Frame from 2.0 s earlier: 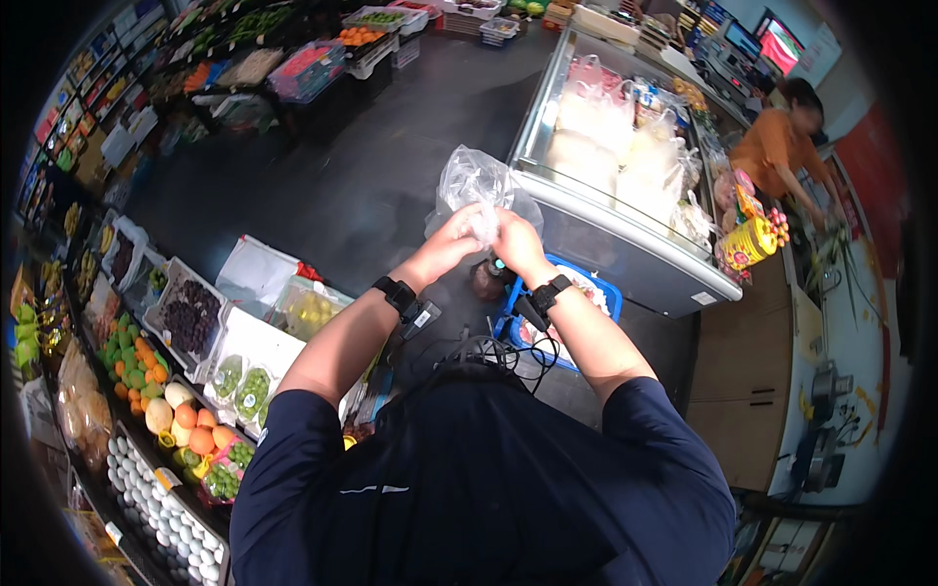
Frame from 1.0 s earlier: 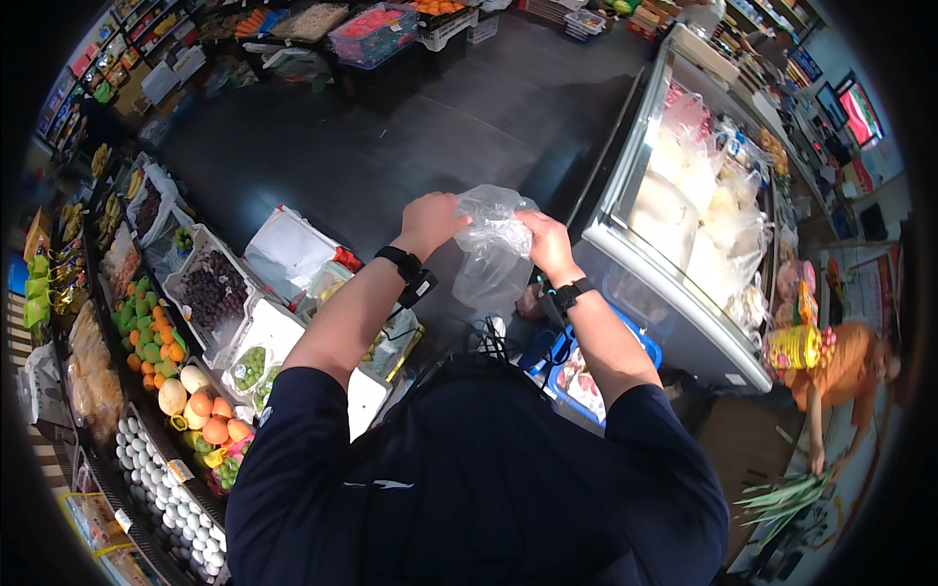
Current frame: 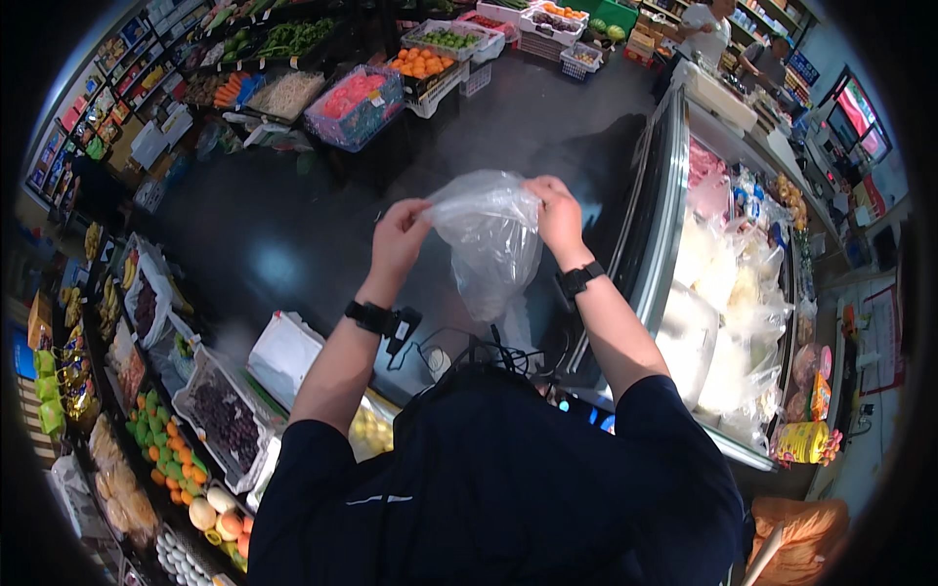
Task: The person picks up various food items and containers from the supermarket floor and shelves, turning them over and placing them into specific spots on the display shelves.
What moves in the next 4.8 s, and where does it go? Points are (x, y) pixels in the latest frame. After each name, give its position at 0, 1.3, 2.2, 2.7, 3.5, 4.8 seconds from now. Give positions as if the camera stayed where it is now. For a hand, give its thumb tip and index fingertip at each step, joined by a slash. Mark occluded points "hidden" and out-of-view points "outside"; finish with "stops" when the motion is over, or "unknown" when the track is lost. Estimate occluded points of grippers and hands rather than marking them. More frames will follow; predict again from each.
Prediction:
clear plastic bag: (488, 234) (513, 72) (521, 51) (512, 57) (512, 56) (513, 69)
left hand: (425, 219)/(429, 208) (487, 84)/(502, 86) (495, 55)/(503, 49) (479, 53)/(484, 53) (480, 68)/(483, 67) (475, 73)/(480, 73)
right hand: (539, 202)/(526, 187) (550, 106)/(544, 101) (553, 73)/(553, 73) (537, 73)/(536, 71) (548, 77)/(546, 78) (537, 83)/(540, 78)

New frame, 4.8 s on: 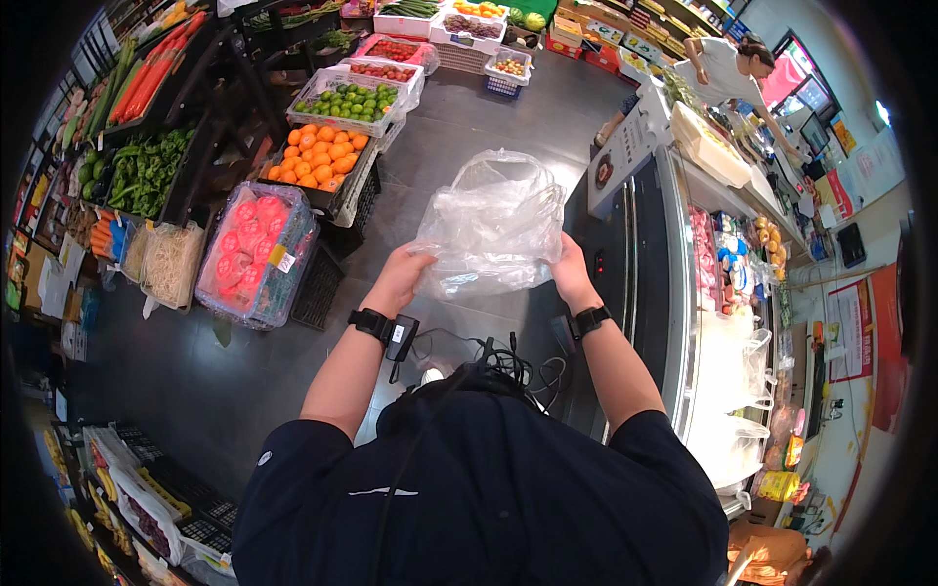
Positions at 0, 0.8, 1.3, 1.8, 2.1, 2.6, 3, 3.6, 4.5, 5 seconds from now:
clear plastic bag: (492, 230) (462, 255) (431, 264) (472, 194) (490, 170) (514, 109) (498, 75) (474, 23) (471, 7) outside
left hand: (433, 258)/(438, 243) (413, 269)/(432, 256) (389, 275)/(407, 257) (451, 227)/(438, 204) (463, 183)/(452, 177) (509, 122)/(493, 120) (499, 96)/(485, 93) (481, 43)/(471, 38) (473, 15)/(473, 12) outside
right hand: (534, 250)/(533, 233) (512, 248)/(498, 253) (468, 254)/(459, 255) (506, 211)/(517, 205) (513, 181)/(529, 167) (522, 128)/(538, 123) (512, 94)/(527, 84) (486, 40)/(490, 34) (483, 12)/(487, 11) outside

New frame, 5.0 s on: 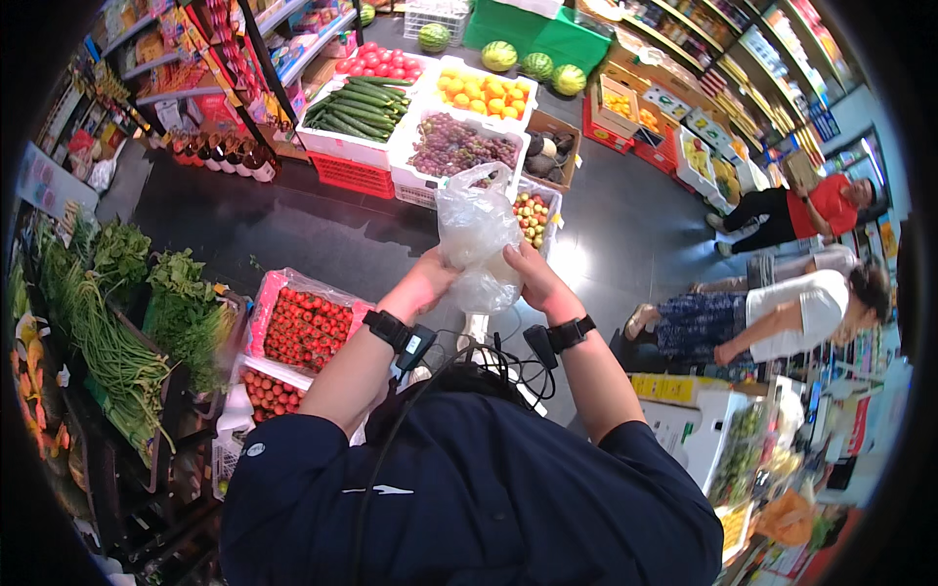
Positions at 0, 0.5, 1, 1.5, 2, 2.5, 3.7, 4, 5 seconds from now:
clear plastic bag: (478, 231) (392, 124) (265, 118) (188, 168) (141, 215) (126, 263) (248, 261) (237, 330) hidden
left hand: (472, 264)/(477, 244) (357, 144)/(378, 135) (250, 118)/(261, 115) (194, 167)/(185, 175) (146, 203)/(144, 210) (126, 257)/(126, 258) (261, 188)/(270, 194) (256, 207)/(261, 211) (247, 224)/(251, 230)
right hand: (498, 248)/(494, 232) (404, 126)/(395, 120) (290, 112)/(270, 114) (194, 160)/(187, 160) (146, 197)/(135, 208) (134, 243)/(124, 259) (243, 259)/(243, 267) (232, 321)/(233, 328) (253, 320)/(250, 324)

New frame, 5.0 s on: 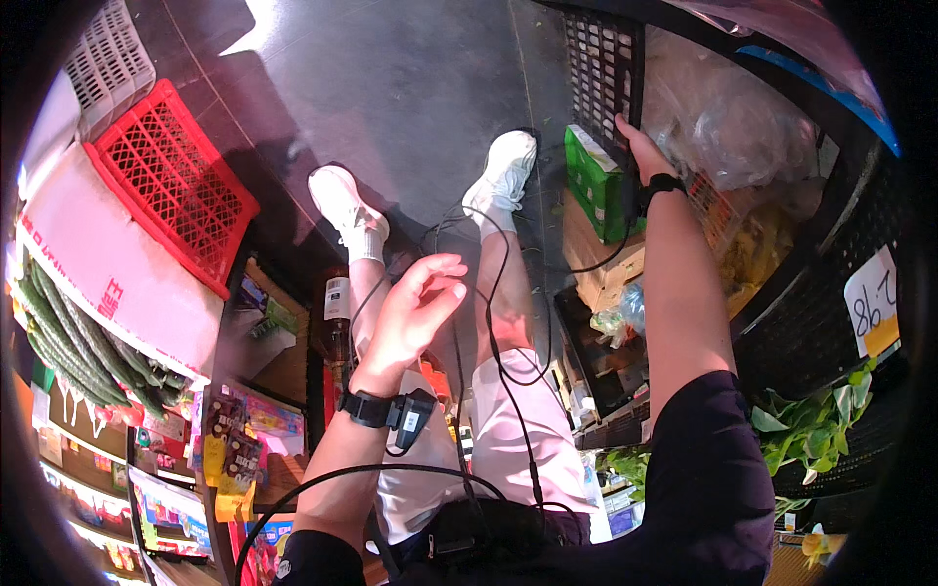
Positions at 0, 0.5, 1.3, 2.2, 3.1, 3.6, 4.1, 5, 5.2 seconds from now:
left hand: (460, 290)/(460, 260) (223, 438)/(239, 408) (55, 420)/(101, 469) unknown
right hand: (621, 111)/(617, 118) (359, 173)/(341, 148) unknown

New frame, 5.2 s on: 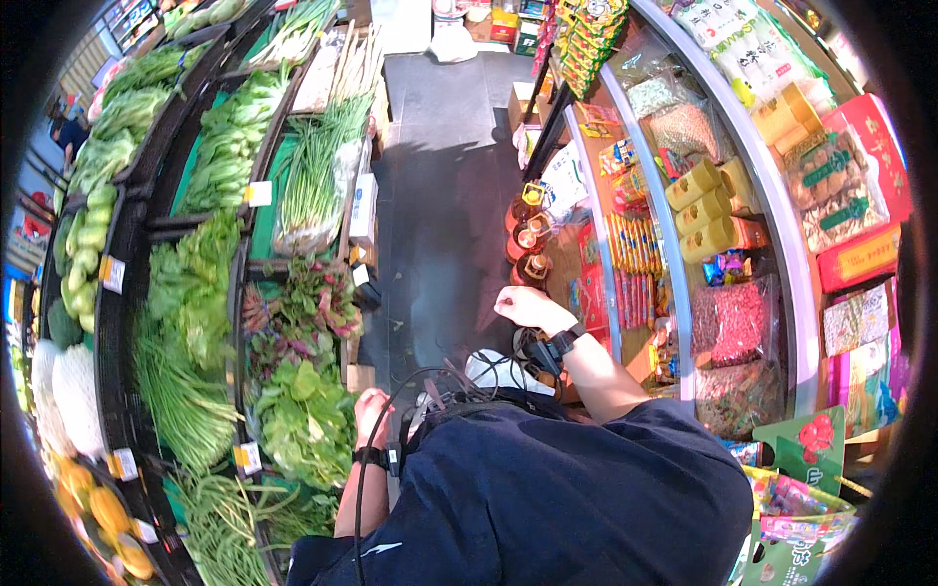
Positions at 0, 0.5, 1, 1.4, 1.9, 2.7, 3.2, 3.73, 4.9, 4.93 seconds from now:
left hand: (381, 397)/(383, 397) (387, 285)/(388, 287) (363, 246)/(370, 254) (264, 304)/(264, 248) (441, 523)/(356, 463) outside outside outside outside outside
right hand: (498, 311)/(502, 308) (501, 201)/(504, 203) (465, 145)/(465, 147) (377, 150)/(382, 165) (279, 264)/(313, 343) outside outside outside outside outside

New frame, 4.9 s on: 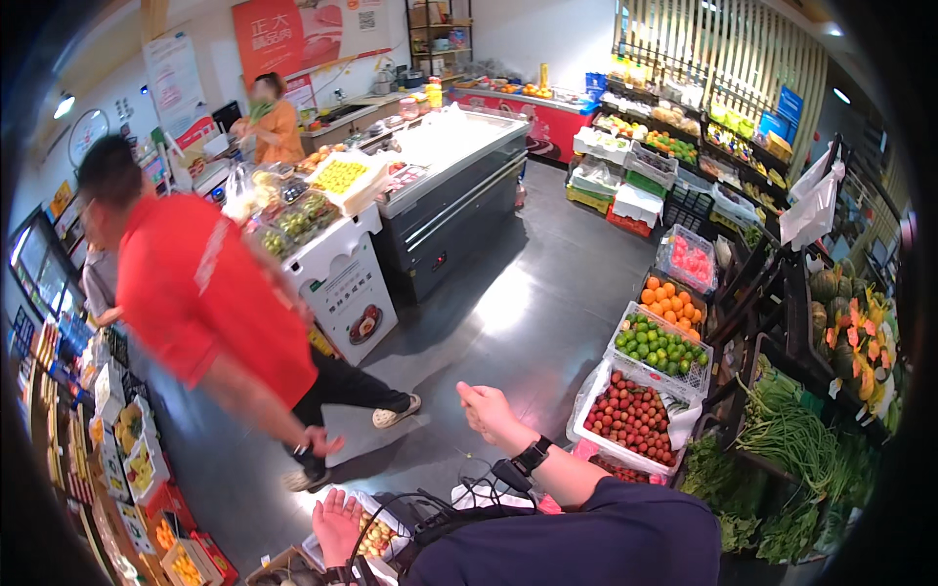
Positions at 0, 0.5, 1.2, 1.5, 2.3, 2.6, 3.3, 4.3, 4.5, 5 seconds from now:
left hand: (316, 502)/(333, 493) (342, 383)/(358, 379) (318, 372)/(328, 366) (258, 407)/(265, 398) (246, 532)/(244, 525) (201, 533)/(202, 529) outside/(170, 585) outside/(181, 581) outside outside
right hand: (460, 383)/(466, 403) (469, 297)/(469, 299) (407, 279)/(404, 272) (315, 306)/(309, 299) (172, 435)/(167, 435) (132, 457)/(131, 459) (110, 542)/(109, 533) unknown

